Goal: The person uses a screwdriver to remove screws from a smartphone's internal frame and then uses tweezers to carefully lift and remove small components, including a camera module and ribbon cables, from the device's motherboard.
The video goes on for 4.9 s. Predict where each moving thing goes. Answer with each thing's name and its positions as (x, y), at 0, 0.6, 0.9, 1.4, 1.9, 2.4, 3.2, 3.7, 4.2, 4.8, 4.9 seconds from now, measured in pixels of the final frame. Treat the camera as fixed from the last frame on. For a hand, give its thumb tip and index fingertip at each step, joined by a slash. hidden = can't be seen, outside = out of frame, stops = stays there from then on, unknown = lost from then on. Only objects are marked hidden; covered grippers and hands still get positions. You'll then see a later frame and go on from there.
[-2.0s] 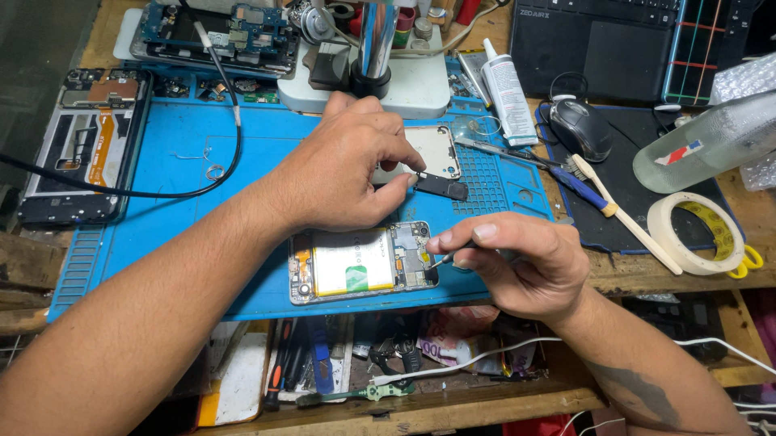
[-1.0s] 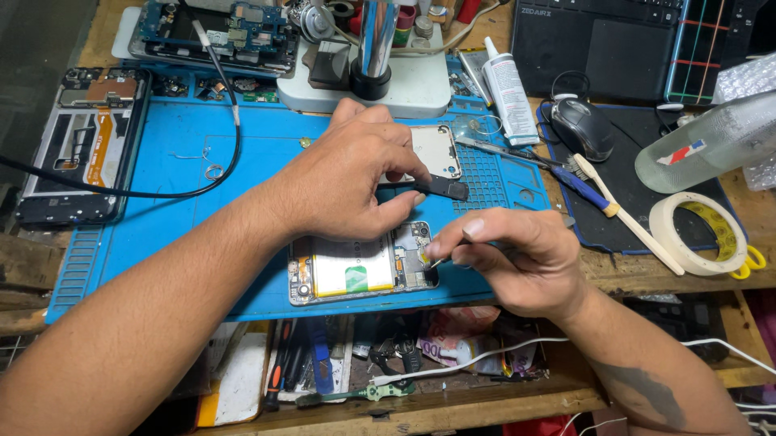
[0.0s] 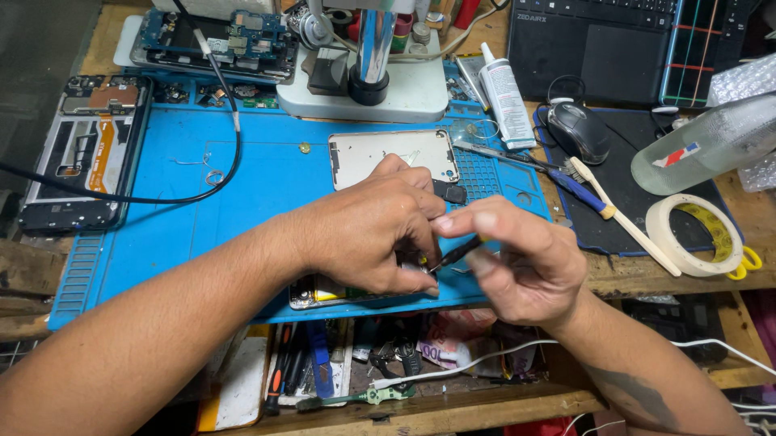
black screwdriver with yellow cap: (463, 249) (466, 254) (480, 242) (495, 244) (474, 263) (472, 263) (460, 267) (458, 269) (463, 273) (464, 265) (459, 265)
left hand: (427, 298)/(427, 278) (427, 291)/(422, 278) (428, 285)/(421, 273) (403, 164)/(378, 156) (388, 169)/(384, 158) (403, 212)/(396, 178) (406, 257)/(409, 195) (407, 257)/(410, 193) (410, 312)/(400, 234) (408, 301)/(411, 236) (409, 301)/(409, 237)
right hand: (463, 264)/(481, 225) (460, 262)/(478, 228) (486, 250)/(514, 208) (506, 248)/(541, 204) (473, 263)/(491, 234) (461, 268)/(482, 238) (456, 282)/(475, 253) (449, 294)/(465, 273) (452, 305)/(469, 276) (455, 290)/(468, 259) (461, 276)/(468, 249)

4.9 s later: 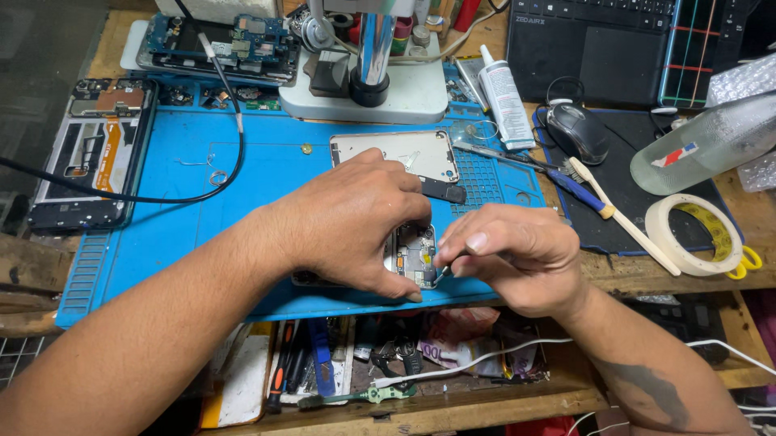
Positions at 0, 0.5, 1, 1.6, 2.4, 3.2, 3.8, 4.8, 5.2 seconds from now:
black screwdriver with yellow cap: (456, 262) (457, 262) (462, 257) (466, 255) (518, 221) (472, 232) (457, 255) stops
left hand: (407, 298)/(407, 234) (406, 294)/(399, 233) (406, 289)/(400, 228) (428, 290)/(432, 261) (429, 239)/(424, 226) (398, 270)/(402, 206) (391, 290)/(392, 215) (409, 288)/(416, 234) (415, 295)/(423, 280)
right hand: (458, 272)/(463, 245) (462, 257)/(467, 236) (462, 282)/(469, 240) (462, 261)/(480, 226) (522, 228)/(571, 177) (471, 233)/(485, 196) (456, 257)/(474, 226) (457, 266)/(468, 233) (453, 269)/(469, 231)

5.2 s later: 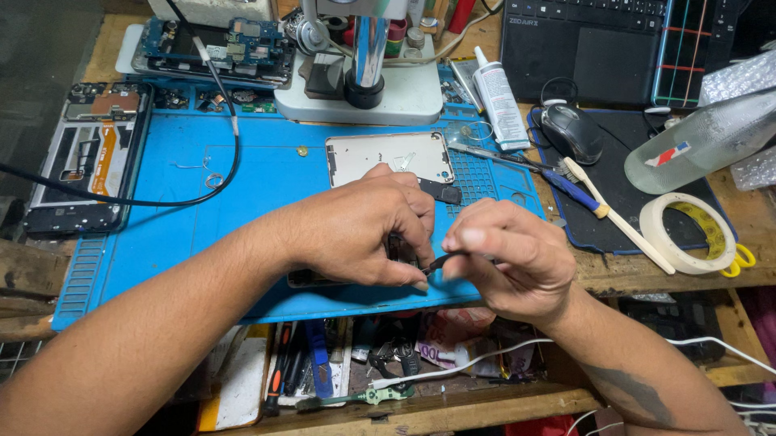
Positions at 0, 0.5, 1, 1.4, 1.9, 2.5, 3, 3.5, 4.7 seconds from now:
opened smartphone with exposed battery: (359, 252) (360, 254) (360, 254) (358, 253) (358, 253) (363, 244) (362, 251) (361, 267) (363, 293)
black screwdriver with yellow cap: (449, 257) (450, 258) (458, 249) (515, 220) (486, 191) (487, 212) stops
curved metal tweezers: (489, 259) (489, 259) (489, 259) (489, 259) (489, 259) (490, 248) (493, 255) (484, 251) (469, 272)
left hand: (412, 294)/(419, 279) (413, 293)/(415, 282) (416, 289)/(413, 276) (410, 212)/(398, 201) (393, 172)/(392, 143) (381, 292)/(379, 211) (372, 292)/(376, 219) (376, 303)/(370, 232) (371, 346)/(388, 263)
right hand: (449, 268)/(463, 229) (453, 269)/(473, 232) (458, 258)/(478, 222) (509, 230)/(564, 186) (475, 203)/(471, 173) (492, 261)/(493, 239) (487, 254)/(489, 236) (477, 256)/(481, 239) (467, 279)/(477, 259)

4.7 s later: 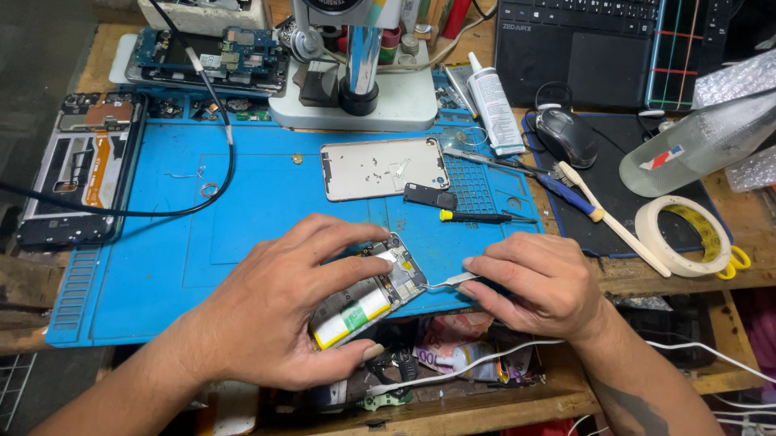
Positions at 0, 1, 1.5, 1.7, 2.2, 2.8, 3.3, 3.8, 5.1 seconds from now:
left hand: (369, 352)/(385, 268) (364, 355)/(397, 293) (361, 343)/(396, 292) (361, 343)/(399, 292) (384, 340)/(400, 278) stops
right hand: (465, 283)/(475, 263) (462, 285)/(476, 264) (464, 283)/(477, 263) (463, 285)/(478, 264) (473, 267)/(484, 254) (464, 269)/(476, 253) stops

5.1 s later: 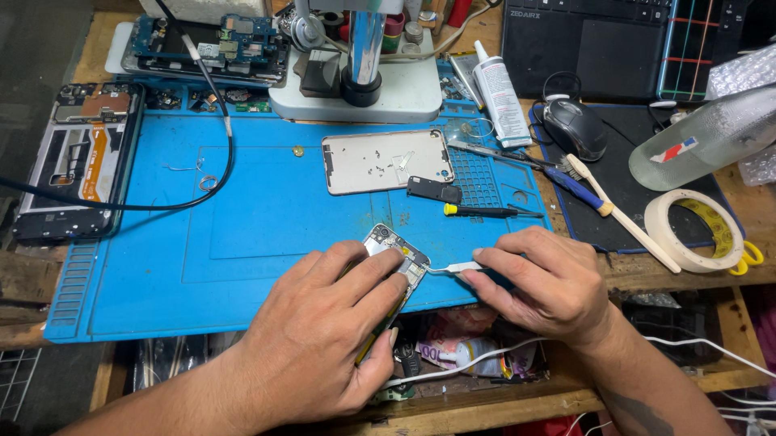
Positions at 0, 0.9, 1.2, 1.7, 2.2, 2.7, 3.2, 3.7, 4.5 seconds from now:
opened smartphone with exposed battery: hidden (373, 299) (373, 299) (371, 296) (362, 281) (355, 281) (354, 281) (349, 275) (351, 261)
curved metal tweezers: (468, 266) (469, 264) (473, 261) (479, 252) (482, 229) (440, 196) (416, 186) (465, 167) (473, 247)
small dark motherboard cover plate with yellow sticker: (401, 247) (402, 245) (416, 231) (426, 219) (434, 189) (396, 160) (370, 164) stops
right hand: (465, 270)/(481, 253) (466, 269)/(477, 251) (470, 266)/(483, 249) (478, 258)/(492, 246) (480, 235)/(492, 224) (446, 209)/(450, 193) (426, 196)/(417, 173) (456, 185)/(461, 155) (471, 251)/(474, 233)

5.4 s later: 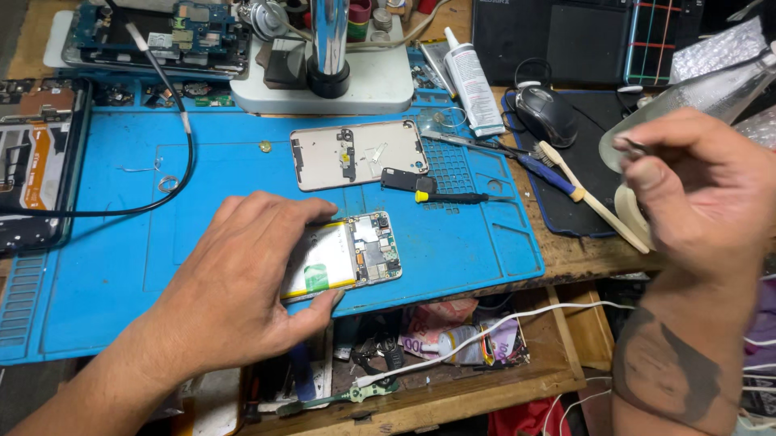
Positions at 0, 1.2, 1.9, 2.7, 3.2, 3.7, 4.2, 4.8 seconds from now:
curved metal tweezers: (633, 147) (447, 242) stops
left hand: (332, 296)/(326, 208) (334, 299)/(329, 212) (338, 298)/(336, 224) (336, 300)/(340, 231) stops
right hand: (634, 167)/(641, 149) (450, 249)/(456, 233) (449, 251)/(453, 235) (450, 251)/(449, 236) stops

